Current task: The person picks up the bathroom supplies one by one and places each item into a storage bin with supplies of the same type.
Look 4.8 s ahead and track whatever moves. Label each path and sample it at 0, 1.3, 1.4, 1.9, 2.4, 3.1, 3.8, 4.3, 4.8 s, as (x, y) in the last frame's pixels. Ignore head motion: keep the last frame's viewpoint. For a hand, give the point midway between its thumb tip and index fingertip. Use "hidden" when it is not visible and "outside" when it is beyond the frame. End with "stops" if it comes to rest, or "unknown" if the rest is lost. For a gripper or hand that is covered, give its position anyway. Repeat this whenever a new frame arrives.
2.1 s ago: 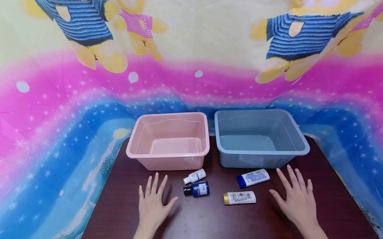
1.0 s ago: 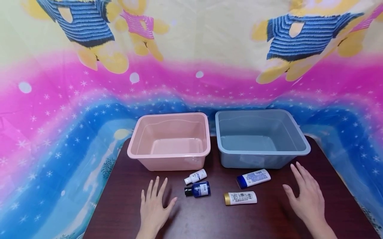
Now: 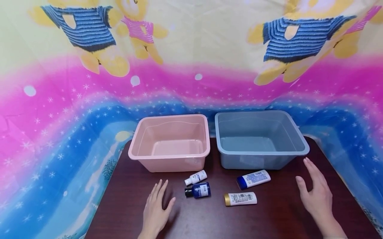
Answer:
left hand: (173, 190) (176, 193) (177, 193) (180, 194) (187, 197) (207, 203) (225, 210) (236, 211) (243, 202)
right hand: (304, 168) (312, 145) (310, 143) (305, 143) (304, 145) (306, 145) stops

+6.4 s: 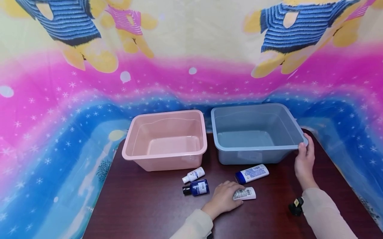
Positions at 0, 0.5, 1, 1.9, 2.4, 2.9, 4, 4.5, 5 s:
white bottle with gold cap: (242, 194) (243, 194) (243, 194) (242, 191) (243, 190) (241, 183) (233, 168) (233, 160) (237, 153)
left hand: (246, 196) (246, 196) (246, 195) (245, 192) (245, 190) (244, 183) (237, 168) (237, 160) (241, 153)

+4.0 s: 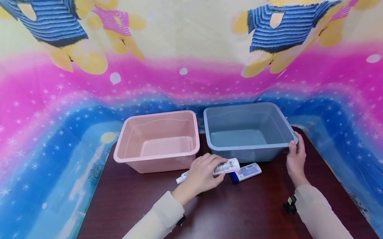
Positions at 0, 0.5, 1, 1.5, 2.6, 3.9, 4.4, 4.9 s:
white bottle with gold cap: (224, 167) (224, 159) (228, 152) (231, 149) (235, 144) (235, 131) (234, 133) (233, 135)
left hand: (228, 167) (229, 159) (233, 152) (236, 149) (239, 144) (240, 133) (239, 134) (237, 135)

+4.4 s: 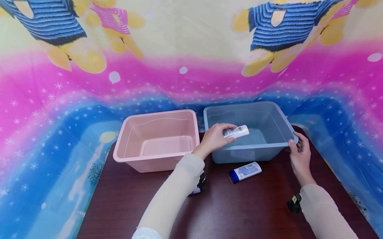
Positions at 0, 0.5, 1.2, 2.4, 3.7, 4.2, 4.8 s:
white bottle with gold cap: (235, 133) (233, 134) (233, 136) (237, 145) stops
left hand: (239, 133) (237, 135) (237, 137) (238, 136) (247, 143) (250, 151) (251, 160)

